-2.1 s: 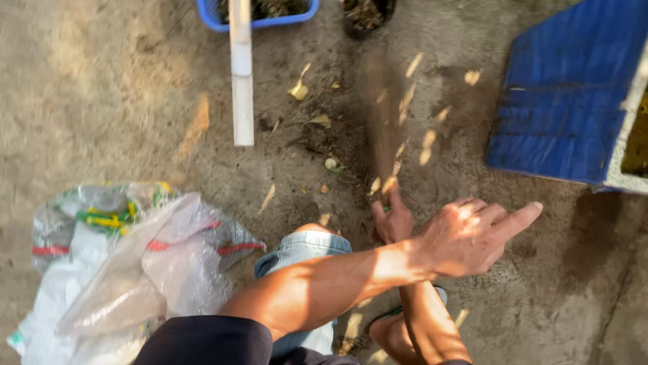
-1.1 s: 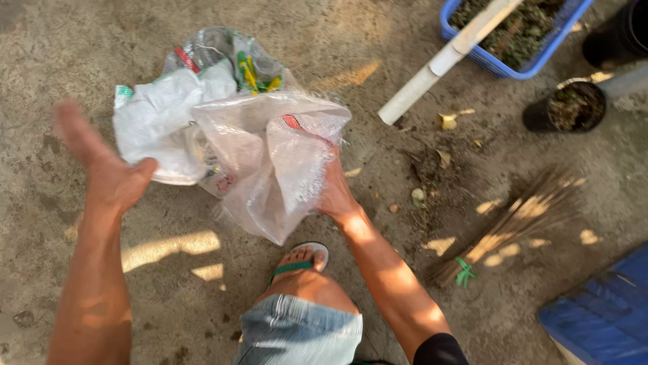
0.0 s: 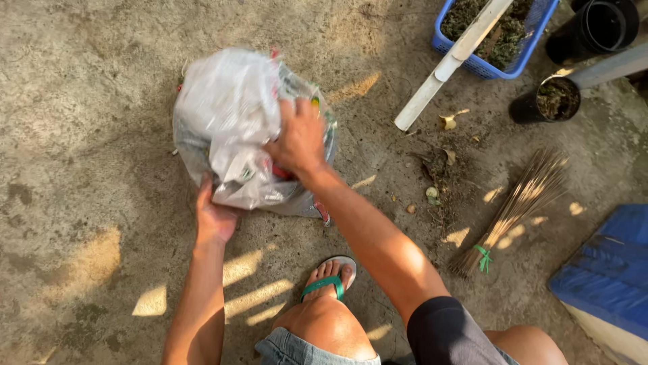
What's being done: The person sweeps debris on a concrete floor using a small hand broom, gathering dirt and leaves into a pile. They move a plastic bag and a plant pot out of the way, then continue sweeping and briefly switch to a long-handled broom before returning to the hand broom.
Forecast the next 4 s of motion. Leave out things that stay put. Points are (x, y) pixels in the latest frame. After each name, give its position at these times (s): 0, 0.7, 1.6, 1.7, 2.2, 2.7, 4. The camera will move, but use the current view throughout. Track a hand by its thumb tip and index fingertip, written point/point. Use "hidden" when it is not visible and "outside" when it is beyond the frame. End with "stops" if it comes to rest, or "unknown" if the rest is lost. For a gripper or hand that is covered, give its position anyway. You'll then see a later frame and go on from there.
clear plastic bag stuffed with sacks: (253, 132) (271, 148) outside outside outside outside outside
left hand: (206, 179)/(217, 170) (243, 200)/(223, 181) outside outside outside (469, 223)/(475, 206) (404, 227)/(411, 208)
right hand: (254, 148)/(279, 106) (322, 173)/(333, 138) outside outside outside unknown

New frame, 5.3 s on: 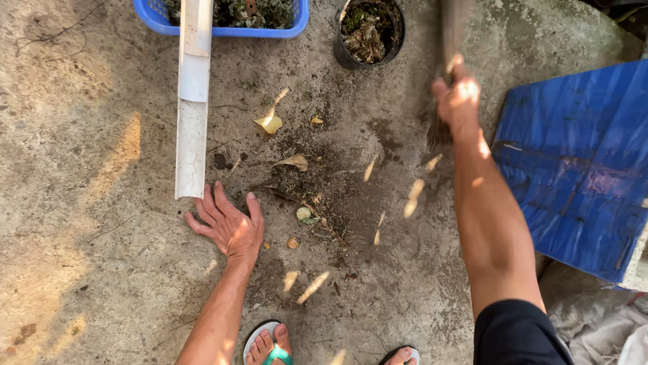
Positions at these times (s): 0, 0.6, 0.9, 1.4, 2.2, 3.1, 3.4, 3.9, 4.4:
stick hand broom with green tie: (453, 51) (426, 68) (481, 84) (478, 91) (445, 172) (399, 200) (331, 215) (370, 240) (382, 202)
left hand: (250, 199)/(218, 187) (251, 197)/(219, 184) (251, 196)/(218, 184) (251, 197)/(219, 185) (250, 202)/(218, 189) (250, 204)/(220, 190) (248, 206)/(217, 192) (229, 209)/(198, 196) (190, 274)/(144, 267)
right hand: (442, 83)/(454, 58) (429, 113)/(442, 80) (450, 132)/(471, 109) (444, 138)/(461, 120) (411, 215)/(429, 202) (367, 277)/(384, 254) (328, 289)/(338, 268) (343, 306)/(365, 284) (352, 261)/(370, 241)

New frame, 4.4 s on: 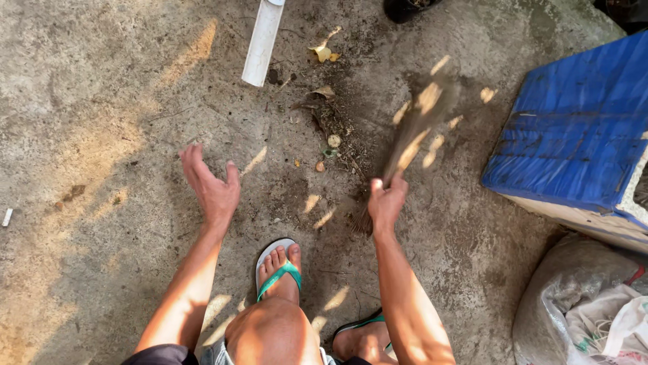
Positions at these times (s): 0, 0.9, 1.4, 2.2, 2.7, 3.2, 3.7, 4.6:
stick hand broom with green tie: (405, 147) (401, 174) (409, 154) (337, 165) (364, 151) (435, 135) stops
clump of dry leaves and debris: (329, 112) (329, 112) (329, 112) (329, 112) (329, 112) (329, 112) (312, 93) (314, 102)
left hand: (231, 163)/(196, 143) (215, 172)/(167, 159) (217, 173)/(168, 158) (218, 176)/(168, 158) (217, 175)/(168, 156) (220, 177)/(172, 160) (222, 176)/(177, 159) (222, 177)/(179, 160)
right hand: (374, 183)/(392, 171) (359, 205)/(383, 189) (364, 193)/(387, 179) (326, 218)/(345, 196) (352, 205)/(360, 193) (352, 163)/(390, 148) (306, 119)/(323, 68) (305, 79)/(300, 70)

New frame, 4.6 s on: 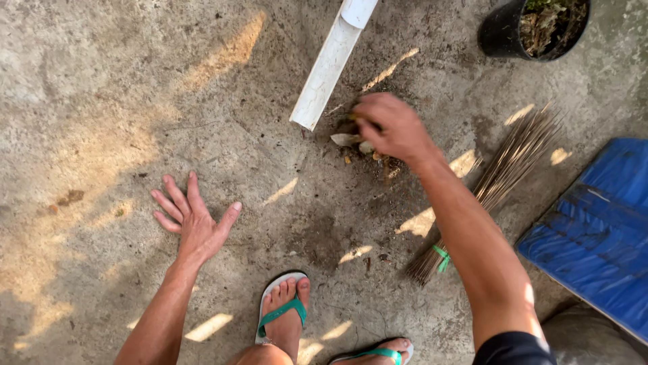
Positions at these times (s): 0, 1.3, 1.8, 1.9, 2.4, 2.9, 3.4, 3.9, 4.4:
stick hand broom with green tie: (491, 188) (491, 188) (491, 188) (491, 188) (548, 175) (390, 173) (434, 148) (426, 143) (456, 209)
right hand: (360, 119)/(356, 108) (645, 286)/outside (497, 251)/(530, 240) (464, 233)/(511, 226) (501, 213)/(542, 205) (389, 246)/(416, 208) (419, 220)/(447, 186) (405, 207)/(444, 167) (418, 261)/(451, 242)

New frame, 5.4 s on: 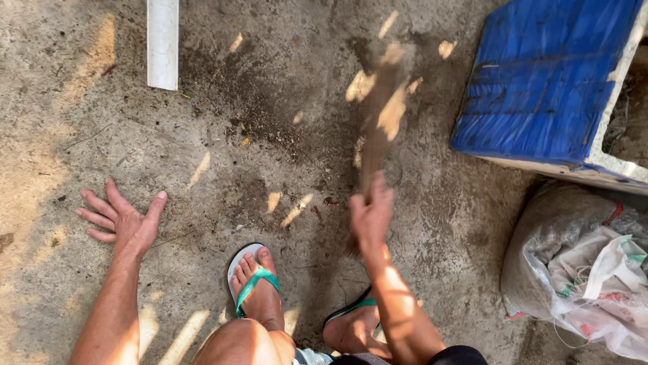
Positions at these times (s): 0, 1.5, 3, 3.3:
stick hand broom with green tie: (377, 142) (415, 116) (381, 121) (398, 20)
white half-pipe strip: (163, 44) (163, 44) outside outside
left hand: (168, 197)/(107, 182) outside outside outside
right hand: (359, 195)/(385, 167) (394, 165)/(419, 138) (365, 168)/(391, 143) (378, 70)/(399, 51)

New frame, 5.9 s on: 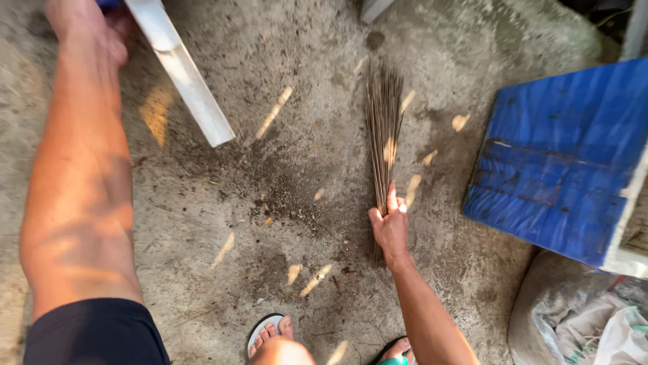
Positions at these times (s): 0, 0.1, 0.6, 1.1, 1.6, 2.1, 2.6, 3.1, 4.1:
stick hand broom with green tie: (383, 157) (385, 160) (490, 152) (536, 151) (535, 145) (451, 152) outside (355, 77) (324, 77)
white half-pipe strip: hidden (179, 52) outside stops
right hand: (375, 211)/(397, 185) (380, 211)/(399, 186) (500, 197)/(513, 155) (538, 171)/(524, 163) (540, 166)/(528, 152) (499, 214)/(501, 164) (350, 7)/outside (343, 109)/(356, 79) (352, 118)/(347, 65)

